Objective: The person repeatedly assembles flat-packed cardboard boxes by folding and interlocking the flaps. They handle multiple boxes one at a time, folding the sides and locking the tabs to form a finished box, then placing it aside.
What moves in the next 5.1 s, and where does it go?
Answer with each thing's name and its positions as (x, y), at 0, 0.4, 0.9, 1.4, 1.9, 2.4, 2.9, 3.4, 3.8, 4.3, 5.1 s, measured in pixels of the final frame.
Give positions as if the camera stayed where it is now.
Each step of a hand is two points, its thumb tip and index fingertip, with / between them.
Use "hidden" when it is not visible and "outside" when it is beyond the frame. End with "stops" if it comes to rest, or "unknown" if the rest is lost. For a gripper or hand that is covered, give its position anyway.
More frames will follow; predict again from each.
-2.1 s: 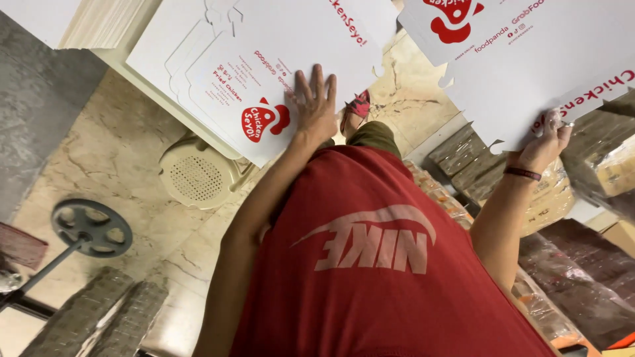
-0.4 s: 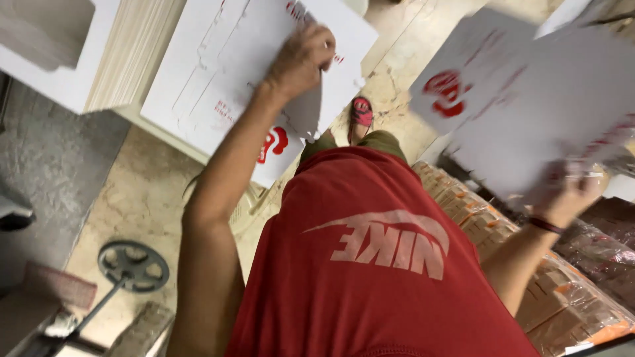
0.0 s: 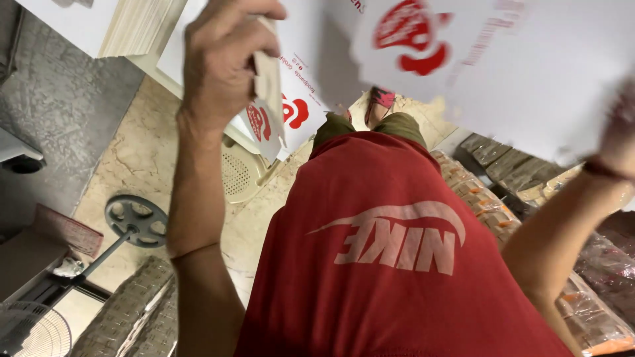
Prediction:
bunch of white printed box blanks: (472, 73) (366, 48) (518, 41) (582, 91) (558, 101) (550, 101) (545, 96) (537, 94) (524, 98) (525, 104) (510, 117)
white ChickenSeyo box blank: (266, 99) (345, 48) hidden hidden hidden hidden hidden hidden hidden hidden hidden
white ChickenSeyo box blank: (308, 60) (308, 60) (308, 60) (308, 60) (308, 60) (308, 60) (295, 31) (285, 40) (287, 40) (288, 39) (281, 36)
left hand: (276, 21)/(276, 47) (443, 66)/(445, 79) (360, 78)/(373, 62) (379, 70)/(412, 44) (380, 68)/(402, 43) (385, 63)/(403, 36) (361, 60)/(366, 43) (366, 86)/(367, 39) (367, 83)/(369, 48) (362, 82)/(364, 51) (336, 59)/(364, 43)

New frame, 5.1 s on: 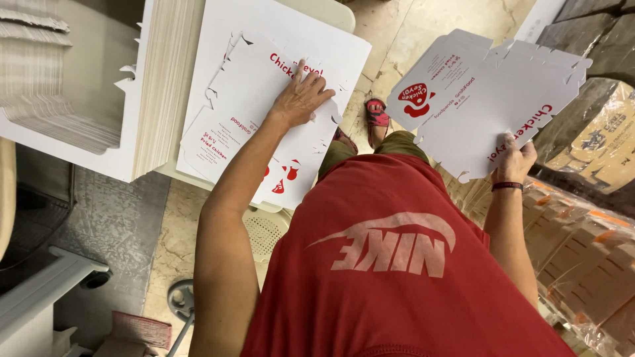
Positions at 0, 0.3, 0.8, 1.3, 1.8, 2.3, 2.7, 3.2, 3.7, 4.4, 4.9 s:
bunch of white printed box blanks: (486, 104) (485, 100) (512, 88) (423, 99) (319, 113) (314, 99) (320, 95) (344, 89) (214, 111) stops
white ChickenSeyo box blank: (260, 114) (258, 114) (221, 131) (173, 174) (171, 206) (192, 156) (208, 145) (250, 134) (268, 124) (362, 66) (366, 69)
left hand: (311, 113)/(329, 93) (311, 107)/(322, 98) (242, 128)/(254, 135) (184, 204)/(188, 192) (139, 257)/(141, 221) (211, 236)/(193, 227) (200, 209)/(202, 207) (188, 198)/(209, 186) (181, 169)/(226, 151) (240, 157)/(216, 133) (235, 150)/(232, 143)
right hand: (509, 133)/(524, 151) (507, 132)/(522, 154) (594, 132)/(566, 145) unknown

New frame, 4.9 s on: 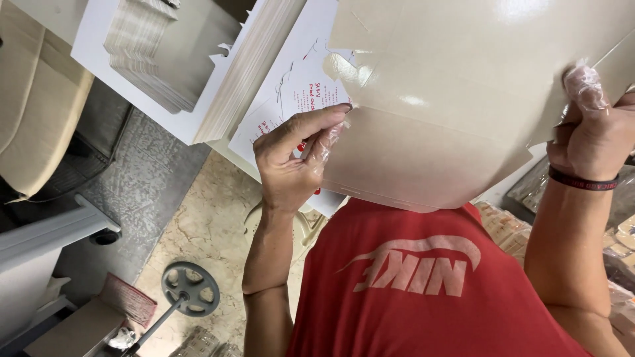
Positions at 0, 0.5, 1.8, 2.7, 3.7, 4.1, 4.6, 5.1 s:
bunch of white printed box blanks: (317, 92) hidden hidden hidden (354, 113) (360, 109) (356, 111) (340, 134)
white ChickenSeyo box blank: (461, 89) (455, 86) (450, 82) (393, 91) (351, 113) hidden hidden hidden
left hand: (335, 126)/(339, 117) (344, 139)/(323, 117) (336, 129)/(296, 98) (327, 122)/(324, 114) (318, 151)/(294, 125) (309, 112)/(277, 111) (293, 116)/(276, 112) (279, 125)/(262, 104)
right hand: (573, 76)/(598, 50) (588, 102)/(596, 82) (577, 118)/(585, 97) (475, 58)/(511, 68) (426, 122)/(434, 116) (427, 119)/(434, 115) (413, 123)/(409, 125) (413, 120)/(407, 110)

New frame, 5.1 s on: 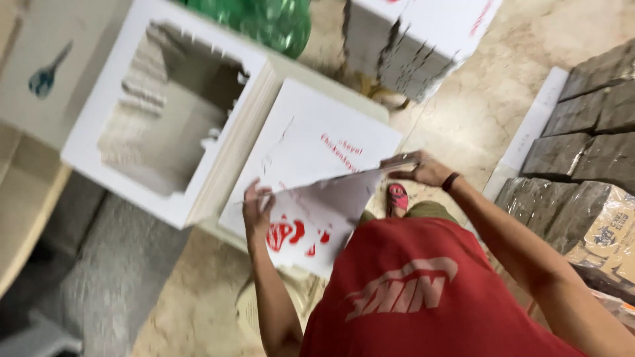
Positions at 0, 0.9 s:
bunch of white printed box blanks: (332, 198) (629, 42)
left hand: (273, 199)/(255, 182) (524, 42)/(509, 24)
right hand: (393, 177)/(385, 170) outside

